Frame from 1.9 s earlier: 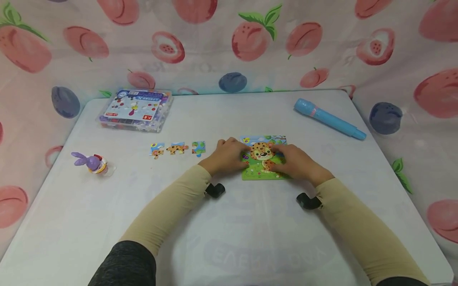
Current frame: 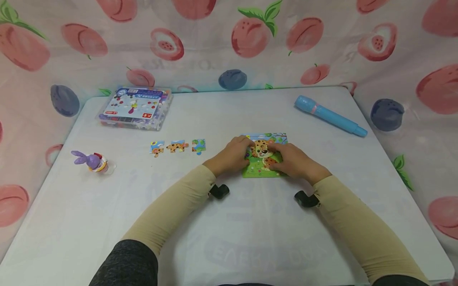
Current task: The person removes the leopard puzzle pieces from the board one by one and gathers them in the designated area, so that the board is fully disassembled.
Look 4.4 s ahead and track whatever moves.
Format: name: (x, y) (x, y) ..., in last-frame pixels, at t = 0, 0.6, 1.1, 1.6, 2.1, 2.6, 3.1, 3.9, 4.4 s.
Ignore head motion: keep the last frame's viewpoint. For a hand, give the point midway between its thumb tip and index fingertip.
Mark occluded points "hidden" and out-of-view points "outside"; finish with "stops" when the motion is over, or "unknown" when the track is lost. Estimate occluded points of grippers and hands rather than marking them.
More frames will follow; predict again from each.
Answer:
puzzle piece with leopard cheek and flowers: (253, 154) (254, 154) (247, 152) (229, 153) (207, 152) (181, 156) (160, 164) (155, 168) (154, 166)
left hand: (253, 153) (252, 152) (243, 151) (225, 151) (203, 151) (176, 155) (156, 162) (151, 166) (152, 165)

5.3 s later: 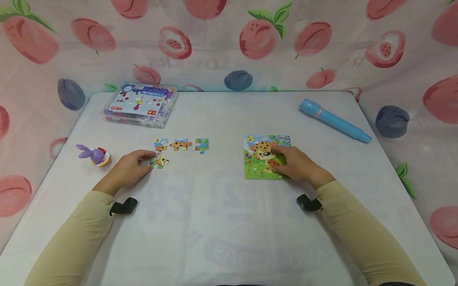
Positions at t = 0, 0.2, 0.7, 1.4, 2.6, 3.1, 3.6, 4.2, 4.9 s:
puzzle piece with leopard face: (268, 156) (268, 156) (268, 156) (268, 156) (268, 156) (270, 157) (270, 156) (269, 154) (261, 151)
left hand: (157, 161) (157, 161) (176, 157) (224, 156) (266, 152) (272, 152) (271, 152) (271, 152) (260, 147)

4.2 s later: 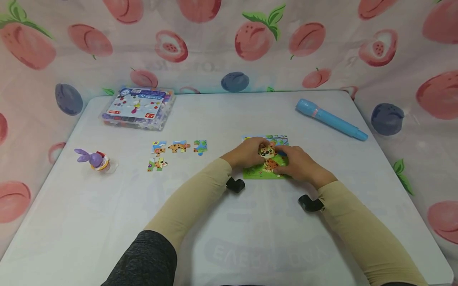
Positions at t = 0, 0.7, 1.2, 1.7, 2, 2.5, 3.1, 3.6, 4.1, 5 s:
puzzle piece with leopard face: (267, 154) (258, 151) (244, 151) (227, 154) (218, 155) (199, 156) (181, 159) (176, 163) stops
left hand: (268, 152) (257, 147) (243, 148) (226, 150) (218, 151) (199, 152) (179, 156) (175, 159) stops

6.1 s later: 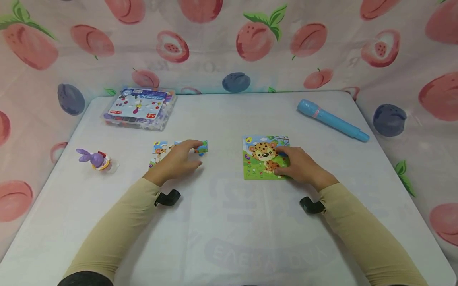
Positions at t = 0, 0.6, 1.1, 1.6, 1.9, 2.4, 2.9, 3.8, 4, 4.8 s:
left hand: (204, 152) (228, 156) (241, 157) (261, 154) (271, 153) (277, 155) (281, 155) (281, 154) stops

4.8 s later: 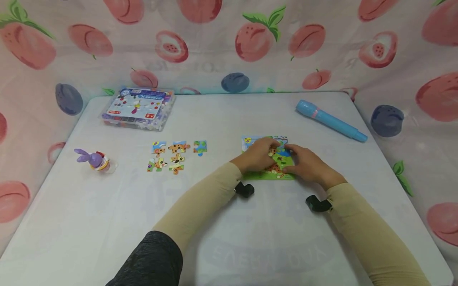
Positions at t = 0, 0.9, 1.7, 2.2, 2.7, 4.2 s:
puzzle piece with blue pond: (280, 153) (247, 153) (219, 155) (205, 157) (196, 159) (199, 162)
left hand: (277, 152) (248, 150) (217, 152) (203, 155) (194, 159) (197, 161)

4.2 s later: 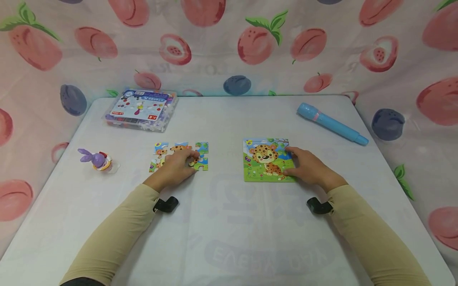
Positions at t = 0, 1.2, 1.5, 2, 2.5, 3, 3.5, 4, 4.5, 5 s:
green grass corner puzzle piece: (253, 173) (253, 173) (253, 173) (256, 171) (256, 171) (256, 170) (255, 170) (249, 167) (233, 164) (212, 164)
left hand: (199, 162) (244, 165) (254, 168) (258, 169) (258, 169) (258, 168) (258, 168) (250, 165) (234, 161) (213, 162)

